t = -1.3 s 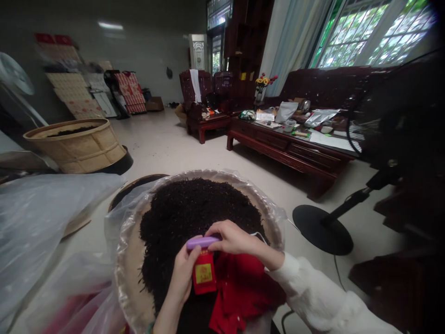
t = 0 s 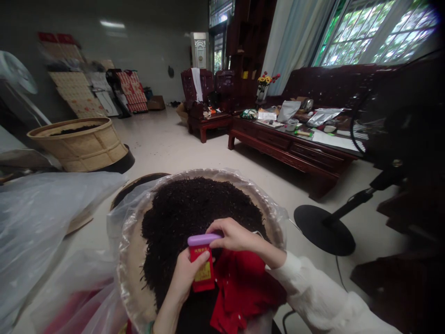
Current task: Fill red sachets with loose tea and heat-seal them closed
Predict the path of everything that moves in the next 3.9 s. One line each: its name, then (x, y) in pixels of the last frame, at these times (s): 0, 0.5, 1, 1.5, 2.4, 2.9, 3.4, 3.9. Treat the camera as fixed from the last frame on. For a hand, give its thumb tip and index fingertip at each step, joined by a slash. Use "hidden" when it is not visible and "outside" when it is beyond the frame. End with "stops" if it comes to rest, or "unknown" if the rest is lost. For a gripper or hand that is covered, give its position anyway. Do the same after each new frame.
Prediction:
red sachet with gold label: (202, 266) (202, 268) (202, 268) (205, 269) (203, 266) (205, 275) hidden hidden
purple handheld heat sealer: (204, 239) (204, 240) (204, 240) (207, 239) (232, 229) (230, 230) (230, 233) (229, 237)
left hand: (208, 248)/(205, 242) (198, 240)/(201, 236) (198, 240)/(201, 236) (211, 247)/(209, 245) (203, 241)/(200, 245) (198, 252)/(202, 251) unknown
right hand: (209, 248)/(205, 238) (209, 249)/(205, 239) (209, 249)/(205, 239) (212, 248)/(207, 238) (206, 245)/(208, 240) (205, 243)/(204, 249) (211, 231)/(208, 232) (226, 239)/(224, 237)

